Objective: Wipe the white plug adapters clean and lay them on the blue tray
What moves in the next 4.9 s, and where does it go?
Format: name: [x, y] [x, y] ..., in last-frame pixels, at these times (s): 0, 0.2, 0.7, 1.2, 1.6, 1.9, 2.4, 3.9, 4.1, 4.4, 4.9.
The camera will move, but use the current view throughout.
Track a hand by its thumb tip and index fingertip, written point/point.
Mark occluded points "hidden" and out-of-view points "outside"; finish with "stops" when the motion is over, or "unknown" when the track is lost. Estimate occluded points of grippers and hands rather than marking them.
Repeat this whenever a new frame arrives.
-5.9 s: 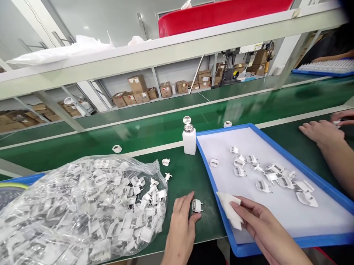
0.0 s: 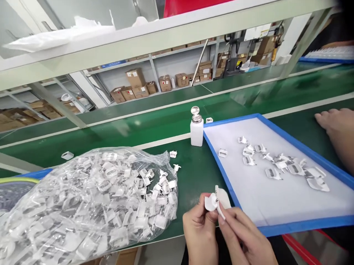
white wiping cloth: [222, 199] [219, 203] [228, 199] [216, 198] [219, 199] [216, 201] [218, 201] [248, 183] [253, 174] hidden hidden
white plug adapter: [211, 202] [205, 200] [205, 199] [205, 198] [203, 196] [200, 195] [203, 195] [241, 199] [243, 191] [237, 177] [251, 180]
left hand: [221, 205]/[221, 206] [216, 207]/[215, 202] [206, 205]/[212, 202] [217, 204]/[215, 200] [213, 201]/[209, 192] [212, 202]/[207, 192] [215, 199]/[210, 190] [245, 194]/[254, 185] [241, 186]/[256, 175] [258, 173]/[249, 167] [284, 176]/[278, 181]
right hand: [220, 222]/[210, 206] [217, 222]/[207, 205] [232, 212]/[225, 204] [213, 220]/[203, 203] [214, 215]/[203, 201] [214, 217]/[202, 202] [217, 212]/[203, 200] [265, 192]/[247, 184] [270, 193]/[251, 176] unknown

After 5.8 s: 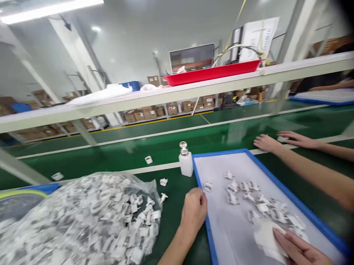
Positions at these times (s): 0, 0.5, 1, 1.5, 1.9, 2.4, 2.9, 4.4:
white wiping cloth: [269, 239] [239, 237] [211, 236] [185, 234] [184, 243] [183, 232] [189, 245] outside
white plug adapter: [164, 182] [173, 202] [188, 233] [177, 240] [176, 238] [176, 238] [178, 243] [169, 249]
left hand: [200, 195]/[204, 201] [175, 179]/[171, 174] [183, 243]/[191, 222] [171, 242]/[183, 232] [171, 241]/[181, 228] [173, 244]/[180, 227] [177, 249]/[181, 234] [160, 250]/[168, 235]

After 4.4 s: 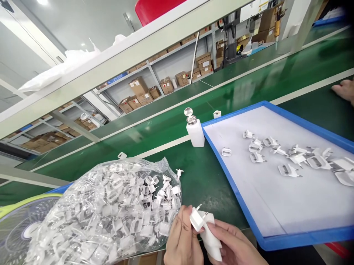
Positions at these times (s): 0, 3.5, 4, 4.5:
white wiping cloth: [211, 237] [265, 186] [217, 165] [188, 120]
white plug adapter: [179, 173] hidden [205, 186] [210, 191]
left hand: [187, 223]/[192, 208] [178, 179]/[185, 168] [203, 187]/[206, 181] [214, 202]/[209, 183]
right hand: [207, 220]/[200, 232] [259, 181]/[257, 176] [215, 157]/[215, 160] [191, 130]/[190, 125]

